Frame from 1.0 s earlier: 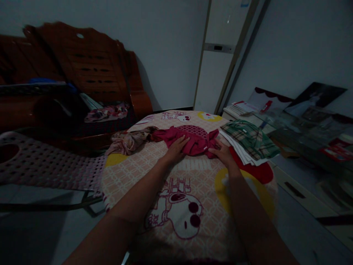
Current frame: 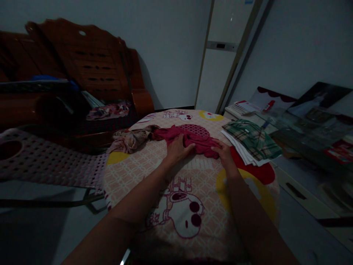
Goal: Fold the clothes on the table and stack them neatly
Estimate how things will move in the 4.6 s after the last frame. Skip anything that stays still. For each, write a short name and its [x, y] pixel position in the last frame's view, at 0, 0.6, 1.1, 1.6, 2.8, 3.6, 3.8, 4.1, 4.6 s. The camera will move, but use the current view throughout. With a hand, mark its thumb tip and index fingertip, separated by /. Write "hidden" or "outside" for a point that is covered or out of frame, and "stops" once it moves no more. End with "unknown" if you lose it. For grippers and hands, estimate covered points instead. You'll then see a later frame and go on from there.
magenta T-shirt: [195, 144] [194, 144] [194, 144] [194, 144] [196, 134] [203, 146] [196, 168] [192, 158] hidden
left hand: [192, 143]/[185, 137] [182, 144]/[181, 142] [181, 142]/[180, 146] [179, 140]/[177, 145] [171, 115]/[172, 116] [173, 125]/[177, 115] [174, 141]/[181, 132] [168, 131]/[174, 118] unknown
right hand: [212, 148]/[211, 140] [212, 150]/[209, 141] [211, 150]/[210, 142] [211, 150]/[209, 142] [227, 133]/[228, 128] [247, 134]/[241, 126] [237, 143]/[232, 135] [221, 131]/[219, 124] [215, 147]/[212, 145]

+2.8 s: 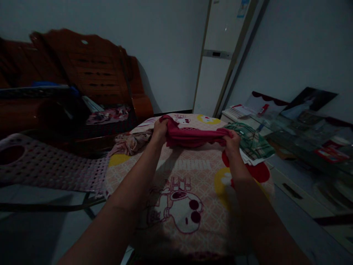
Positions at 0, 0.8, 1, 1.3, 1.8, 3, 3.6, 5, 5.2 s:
magenta T-shirt: [194, 137] [201, 148] [195, 169] [191, 160] hidden [189, 146] [190, 147] [193, 156] [191, 156]
left hand: [171, 119]/[171, 120] [173, 128]/[176, 120] [174, 143]/[180, 134] [168, 134]/[174, 122] unknown
right hand: [223, 135]/[224, 131] [241, 136]/[236, 129] [233, 144]/[228, 137] [218, 134]/[216, 127] [213, 149]/[210, 148] [231, 153]/[227, 154] [222, 159]/[217, 157] [273, 155]/[270, 152] [243, 145]/[239, 142]

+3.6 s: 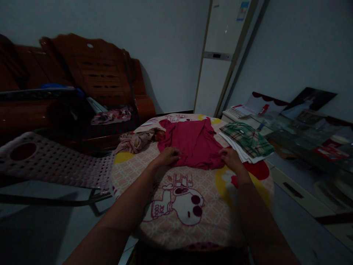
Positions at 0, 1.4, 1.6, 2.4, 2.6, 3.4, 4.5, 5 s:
magenta T-shirt: [191, 145] [194, 153] [193, 153] [190, 153] stops
left hand: [180, 158]/[181, 158] [163, 160]/[158, 165] [167, 146]/[164, 150] [160, 130]/[159, 130] [161, 137]/[161, 136] [165, 146]/[167, 140] [171, 148]/[170, 141] [169, 147]/[169, 140]
right hand: [222, 157]/[217, 155] [271, 152]/[269, 150] [243, 143]/[239, 140] [203, 156]/[200, 155] [204, 155]/[201, 154] [212, 128]/[212, 128] unknown

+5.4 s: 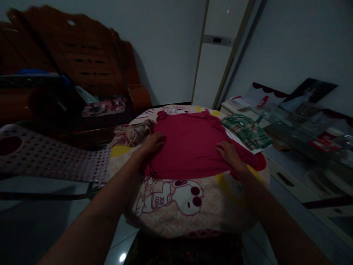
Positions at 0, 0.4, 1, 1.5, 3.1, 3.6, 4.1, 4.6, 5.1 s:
magenta T-shirt: [189, 144] [189, 145] [187, 145] [189, 144] [198, 143] [201, 144] stops
left hand: [164, 143]/[167, 138] [162, 173]/[162, 171] [148, 178]/[146, 180] [147, 156]/[144, 156] [162, 123]/[161, 120] [174, 116]/[176, 114] [177, 121]/[182, 120] [185, 125]/[190, 122] [173, 124]/[172, 126]
right hand: [217, 148]/[214, 147] [217, 168]/[214, 169] [220, 171]/[219, 174] [185, 173]/[185, 175] [179, 164]/[176, 163] [193, 164]/[191, 165] [192, 163]/[195, 157] [202, 167]/[195, 160] [179, 177]/[182, 173]

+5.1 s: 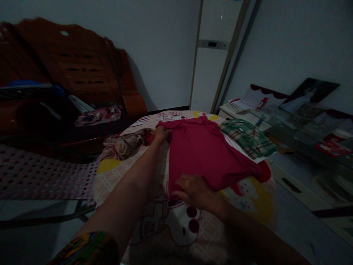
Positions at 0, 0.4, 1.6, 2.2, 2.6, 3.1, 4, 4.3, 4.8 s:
magenta T-shirt: [200, 153] [200, 153] [184, 157] [181, 157] [182, 157] [180, 156] [182, 154] [182, 155] [182, 160]
right hand: [175, 195]/[178, 189] [178, 194]/[176, 195] [156, 218]/[154, 223] [231, 180]/[222, 170] [242, 172]/[237, 167] [236, 175]/[235, 171] [243, 168]/[241, 166] [219, 141]/[216, 144] [204, 126]/[204, 130]

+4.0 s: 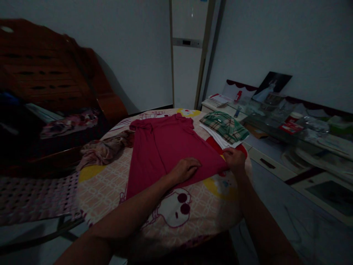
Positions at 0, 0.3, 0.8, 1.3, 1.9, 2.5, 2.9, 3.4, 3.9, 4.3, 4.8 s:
magenta T-shirt: [167, 150] [169, 151] [170, 157] [170, 155] [170, 152] [171, 152] [171, 150] [173, 152] [171, 151] [170, 151] [175, 151]
left hand: [197, 169]/[202, 168] [195, 174]/[199, 162] [196, 176]/[199, 162] [195, 176]/[199, 163] [195, 174]/[200, 163] [196, 174]/[200, 163] [176, 154]/[180, 153] [135, 158]/[128, 168] [135, 175]/[128, 185] [132, 166]/[128, 170] [151, 131]/[152, 130]
right hand: [224, 154]/[222, 152] [201, 133]/[199, 137] [187, 123]/[187, 126] unknown

